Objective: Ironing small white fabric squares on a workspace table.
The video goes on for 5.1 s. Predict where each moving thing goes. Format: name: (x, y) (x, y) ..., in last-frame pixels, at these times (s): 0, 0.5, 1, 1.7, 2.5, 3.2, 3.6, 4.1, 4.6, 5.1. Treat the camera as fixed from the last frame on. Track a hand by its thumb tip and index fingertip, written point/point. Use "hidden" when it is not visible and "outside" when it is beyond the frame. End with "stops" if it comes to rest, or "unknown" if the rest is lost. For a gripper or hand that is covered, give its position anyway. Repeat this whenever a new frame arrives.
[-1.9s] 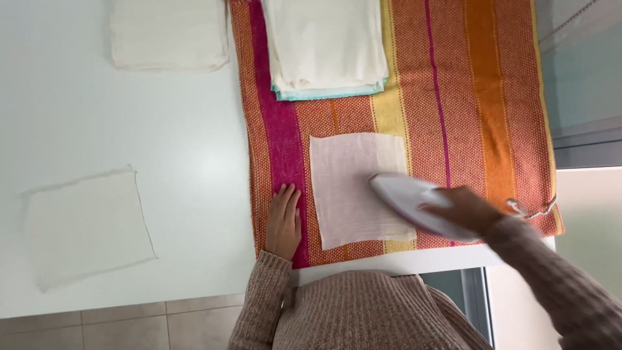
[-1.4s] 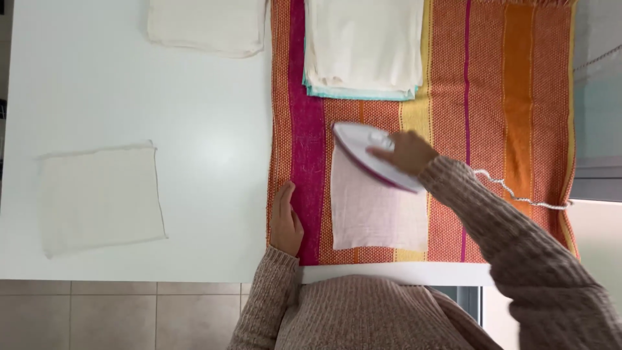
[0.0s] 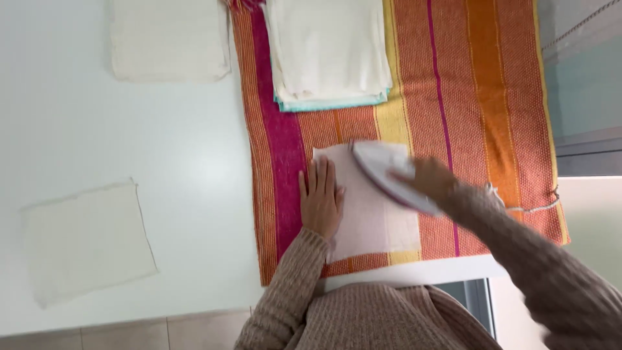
white and magenta iron: (395, 176) (411, 166) (403, 157) (374, 166) (365, 199) (370, 205) (402, 240) (433, 202) (420, 187) (428, 203)
left hand: (344, 187)/(334, 165) (329, 170)/(309, 146) (317, 152)/(313, 153) (305, 161)/(302, 153) (344, 255)/(339, 260) (325, 261)/(328, 264) (321, 215)/(320, 201) (355, 198)/(353, 174) (353, 193)/(351, 170) (341, 191)/(330, 163)
right hand: (386, 180)/(407, 181) (396, 163)/(417, 159) (397, 164)/(410, 148) (363, 167)/(374, 149) (355, 200)/(364, 180) (353, 205)/(368, 187) (381, 242)/(398, 228) (410, 203)/(429, 203) (396, 183)/(408, 180) (403, 206)/(418, 200)

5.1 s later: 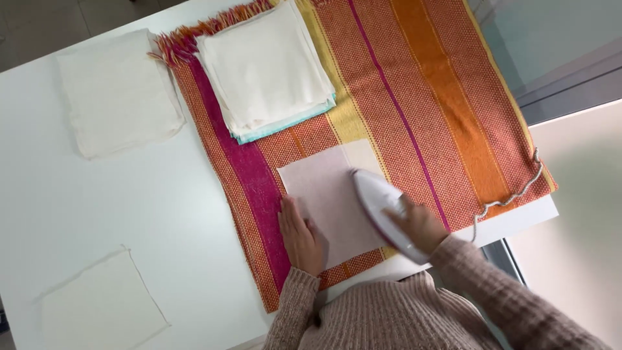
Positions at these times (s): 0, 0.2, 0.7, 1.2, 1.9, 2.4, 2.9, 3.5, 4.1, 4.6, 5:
white and magenta iron: (391, 214) (422, 187) (458, 180) stops
thin white fabric square: (337, 204) (337, 204) (347, 211) (346, 206) (329, 181) (327, 188) (351, 226) stops
left hand: (310, 221)/(291, 197) (302, 204)/(277, 184) (299, 180)/(288, 172) (285, 171)/(286, 165) (262, 154)/(273, 143) (301, 253)/(311, 246) (324, 292)/(329, 287) (302, 202)/(289, 184) (295, 202)/(291, 195) (287, 200)/(288, 195) (283, 202)/(288, 194)
right hand: (382, 215)/(397, 205) (418, 177)/(431, 180) (356, 159)/(353, 129) (363, 145)/(363, 136) (355, 133)/(353, 117) (401, 209)/(394, 208) (411, 261)/(406, 259) (363, 182)/(360, 157) (370, 177)/(369, 166) (370, 169)/(370, 165) (376, 167)/(373, 167)

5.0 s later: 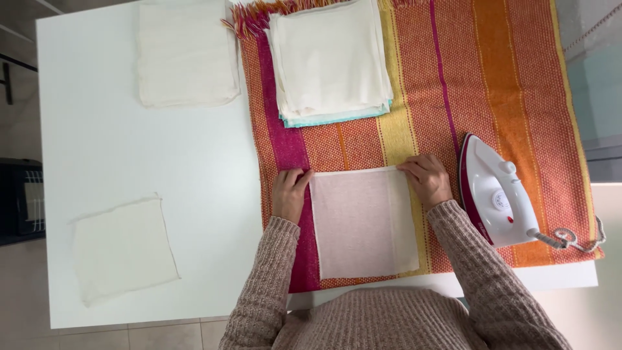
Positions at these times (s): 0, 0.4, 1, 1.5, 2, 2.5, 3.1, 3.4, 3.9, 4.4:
white and magenta iron: (496, 192) (496, 192) (487, 195) (446, 181) (431, 167) (398, 172) (370, 176) (360, 175) (336, 177) (338, 173)
left hand: (306, 179)/(312, 172) (384, 195)/(386, 169) (394, 199)/(390, 170) (387, 202)/(389, 176) (354, 172)/(359, 165) (327, 178)/(331, 174) (301, 177)/(304, 176) (297, 178)/(302, 176) (281, 185)/(287, 179) (277, 193)/(279, 173)
right hand: (405, 169)/(403, 168) (400, 168)/(396, 166) (487, 193)/(500, 191) (447, 186)/(458, 167) (435, 177)/(444, 159) (406, 177)/(413, 158) (380, 176)/(392, 159) (371, 177)/(383, 159) (343, 177)/(356, 157) (330, 179)/(343, 157)

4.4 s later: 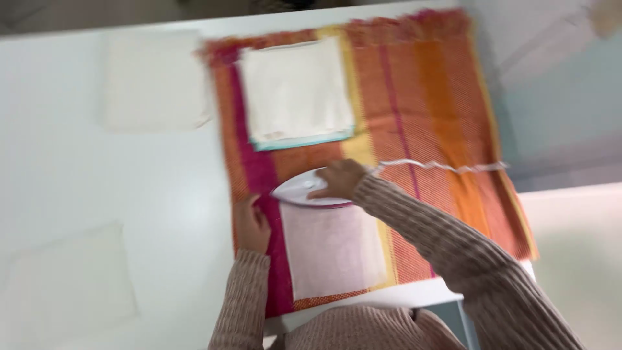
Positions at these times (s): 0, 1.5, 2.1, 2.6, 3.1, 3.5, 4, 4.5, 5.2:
white and magenta iron: (319, 189) (373, 190) (352, 188) (307, 186) (312, 183) (363, 182) (424, 183) (439, 198) (439, 198)
left hand: (258, 215)/(259, 195) (263, 215)/(276, 197) (260, 215)/(274, 198) (249, 216)/(244, 191) (251, 213)/(246, 184) (264, 210)/(274, 183) (290, 199)/(284, 179) (291, 199)/(285, 191) (281, 190)/(282, 187)
right hand: (309, 198)/(319, 177) (367, 198)/(377, 179) (350, 197)/(360, 178) (298, 196)/(313, 178) (297, 192)/(314, 178) (348, 189)/(364, 173) (406, 176)/(424, 172) (323, 196)/(321, 174) (359, 187)/(360, 181)

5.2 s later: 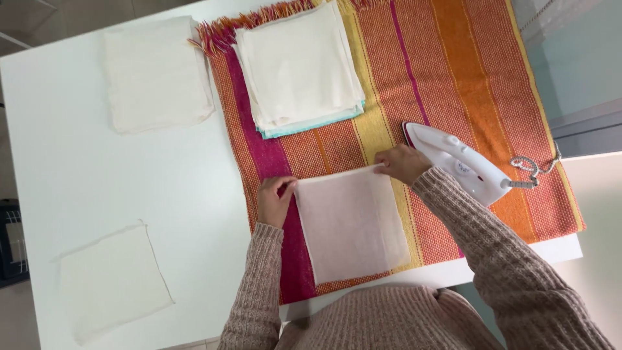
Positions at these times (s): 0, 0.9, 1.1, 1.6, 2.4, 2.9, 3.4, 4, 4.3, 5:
white and magenta iron: (459, 163) (459, 163) (459, 163) (459, 163) (459, 163) (459, 163) (452, 190) (469, 276) (460, 276) (458, 280)
left hand: (295, 183)/(296, 180) (325, 269)/(306, 253) (326, 275)/(309, 259) (322, 277)/(314, 268) (392, 267)/(394, 263) (393, 264)/(399, 263) (391, 267)/(398, 263) (385, 268)/(399, 260) (361, 275)/(362, 263) (325, 284)/(319, 283)
right hand: (377, 172)/(378, 165) (412, 260)/(408, 260) (411, 266)/(408, 265) (411, 270)/(411, 269) (404, 262)/(408, 256) (406, 257)/(412, 253) (432, 172)/(453, 167) (461, 288)/(475, 270) (449, 288)/(462, 271) (449, 289)/(462, 270)

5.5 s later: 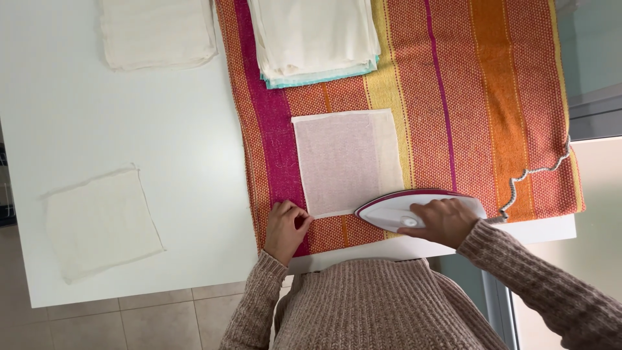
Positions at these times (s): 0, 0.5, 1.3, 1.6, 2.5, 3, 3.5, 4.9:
white and magenta iron: (418, 213) (385, 215) (359, 215) (359, 215) (374, 216) (432, 212) (488, 188) (489, 177)
left hand: (310, 217)/(304, 219) (310, 216)/(305, 218) (278, 209)/(280, 200) (277, 209)/(279, 202) (296, 220)/(303, 212) (308, 228)/(317, 221) (332, 226)/(337, 215) (366, 101)/(368, 100)
right hand: (404, 232)/(421, 217) (368, 234)/(384, 217) (340, 236)/(358, 218) (340, 235)/(357, 218) (354, 231)/(370, 214) (423, 220)/(440, 210) (473, 157)/(498, 154) (386, 198)/(391, 189)

